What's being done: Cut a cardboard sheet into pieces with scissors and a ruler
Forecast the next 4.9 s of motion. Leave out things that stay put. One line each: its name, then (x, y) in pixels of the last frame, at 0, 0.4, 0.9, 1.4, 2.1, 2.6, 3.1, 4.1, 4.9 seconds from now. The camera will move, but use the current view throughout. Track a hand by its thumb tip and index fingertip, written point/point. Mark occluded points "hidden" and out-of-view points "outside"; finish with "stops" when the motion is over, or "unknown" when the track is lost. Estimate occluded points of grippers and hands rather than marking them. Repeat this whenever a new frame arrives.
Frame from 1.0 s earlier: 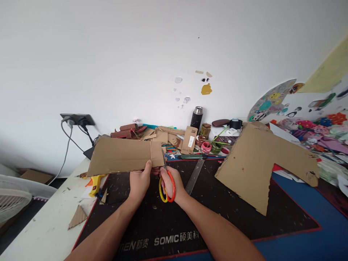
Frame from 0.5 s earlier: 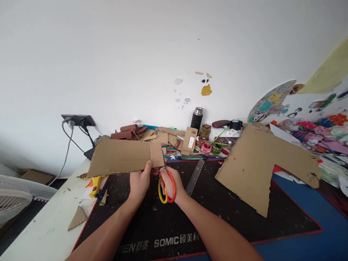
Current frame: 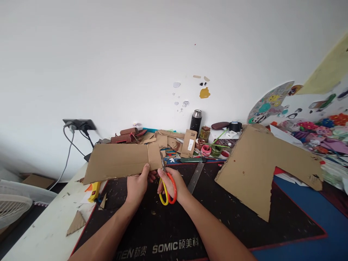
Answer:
small rectangular cardboard piece: (125, 160) (128, 159) (127, 158) (113, 153) (155, 150) (153, 155) (152, 157) (153, 159) (152, 161)
red and yellow scissors: (166, 180) (167, 177) (168, 177) (166, 177) (178, 173) stops
yellow hot glue gun: (95, 189) (95, 189) (95, 189) (95, 189) (95, 189) (99, 183) (89, 200) (84, 209) (84, 209)
black smartphone: (88, 157) (88, 157) (88, 157) (88, 157) (88, 157) (88, 157) (88, 157) (101, 165) (100, 159)
left hand: (149, 163)/(152, 172) (152, 165)/(155, 175) (150, 163)/(153, 173) (137, 157)/(142, 166) (136, 181)/(135, 183) (100, 186)/(95, 187) (93, 203)/(86, 208) (108, 163)/(100, 156) (105, 162)/(94, 162)
right hand: (158, 167)/(156, 177) (161, 166)/(159, 176) (163, 164)/(161, 177) (162, 164)/(155, 174) (174, 157)/(172, 159) (171, 159)/(172, 165) (170, 160)/(170, 165) stops

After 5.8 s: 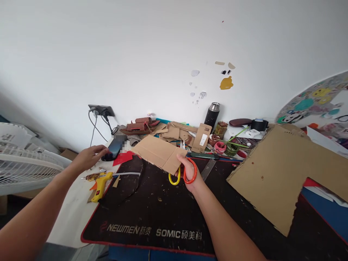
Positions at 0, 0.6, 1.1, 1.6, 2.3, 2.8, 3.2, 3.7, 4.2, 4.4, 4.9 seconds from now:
small rectangular cardboard piece: (160, 153) (164, 154) (167, 145) (161, 145) (161, 141) (170, 151) (169, 150) (167, 149) (167, 149) (169, 149) (154, 141)
red and yellow scissors: (183, 167) (187, 167) (191, 164) (190, 162) (186, 162) (191, 160) (192, 160) (192, 159) (188, 160) stops
left hand: (109, 148)/(109, 153) (139, 149)/(136, 152) (167, 150)/(166, 155) (162, 150)/(162, 155) (155, 144)/(158, 146) (162, 149)/(164, 153) (161, 148)/(163, 152) (160, 148)/(162, 151) (161, 150)/(161, 156) (164, 153)/(161, 161) (148, 142)/(148, 146)
right hand: (176, 154)/(176, 161) (183, 150)/(181, 154) (187, 148)/(186, 150) (188, 147)/(185, 158) (179, 152)/(180, 157) (185, 148)/(181, 153) (184, 149)/(184, 156) (185, 148)/(182, 155) (177, 152)/(182, 155) (178, 153)/(182, 155) (182, 149)/(181, 155)

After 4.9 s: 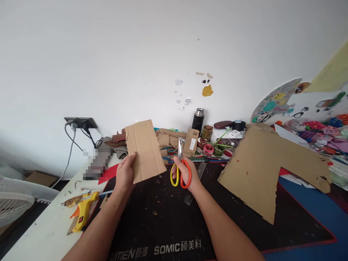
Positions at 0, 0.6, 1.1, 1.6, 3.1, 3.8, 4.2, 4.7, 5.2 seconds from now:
small rectangular cardboard piece: (145, 151) (132, 147) (122, 142) (129, 144) stops
red and yellow scissors: (181, 166) (171, 174) (167, 180) (168, 182) (168, 180) (169, 179) (169, 179) (169, 176) (169, 179)
left hand: (137, 153)/(138, 157) (126, 150)/(128, 152) (117, 147)/(120, 151) (122, 148)/(126, 150) stops
right hand: (174, 156)/(173, 162) (166, 164)/(160, 169) (155, 176)/(156, 178) (155, 175)/(157, 180) (156, 175)/(163, 183) (158, 175)/(168, 183) (158, 174)/(170, 183) (161, 167)/(158, 175) (158, 173)/(159, 180)

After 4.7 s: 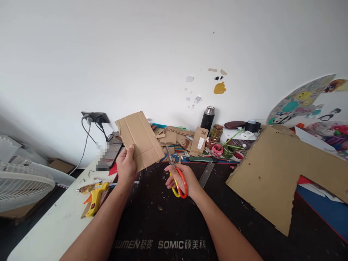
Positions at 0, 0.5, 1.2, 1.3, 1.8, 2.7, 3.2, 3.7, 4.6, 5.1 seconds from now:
small rectangular cardboard piece: (139, 141) (139, 140) (141, 142) (141, 142) (144, 142) (156, 149) (159, 152) stops
left hand: (133, 145)/(136, 148) (133, 144)/(136, 147) (135, 144)/(138, 148) (135, 145)/(138, 148) (138, 145)/(140, 147) (150, 149)/(151, 153) (153, 151)/(155, 153) stops
right hand: (168, 164)/(164, 172) (164, 170)/(165, 176) (163, 170)/(169, 180) (163, 170)/(169, 179) (166, 166)/(168, 175) (169, 165)/(172, 175) (171, 162)/(174, 173) (170, 163)/(175, 174) (172, 162)/(173, 169) (171, 163)/(174, 170)

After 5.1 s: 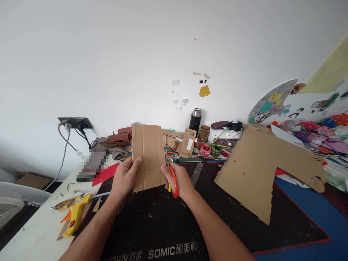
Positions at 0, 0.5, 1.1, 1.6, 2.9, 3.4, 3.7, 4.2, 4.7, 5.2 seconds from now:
small rectangular cardboard piece: (149, 157) (154, 161) (154, 161) (153, 161) (161, 157) (145, 155) (147, 157) (153, 161) stops
red and yellow scissors: (171, 173) (174, 172) (177, 167) (176, 170) (182, 169) (174, 169) (171, 170) (175, 170) stops
left hand: (143, 157)/(146, 159) (149, 161)/(151, 164) (148, 161)/(150, 164) (140, 156)/(147, 158) (149, 160)/(143, 148) (141, 157)/(141, 158) (144, 157)/(145, 159) (148, 161)/(150, 163) stops
right hand: (160, 167)/(164, 174) (165, 161)/(170, 174) (168, 157)/(172, 169) (162, 164)/(167, 169) (173, 156)/(176, 171) (170, 158)/(163, 163) (165, 164)/(159, 172) (167, 161)/(166, 171) (166, 161)/(170, 172) (166, 161)/(170, 172)

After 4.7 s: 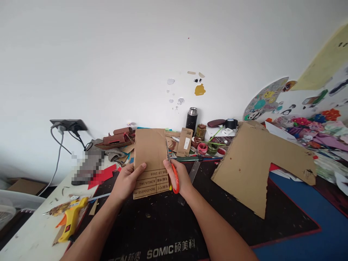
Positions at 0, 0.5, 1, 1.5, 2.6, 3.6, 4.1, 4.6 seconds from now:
left hand: (148, 163)/(150, 165) (147, 162)/(149, 163) (143, 160)/(144, 161) (147, 163)/(149, 164) (149, 164)/(150, 166) stops

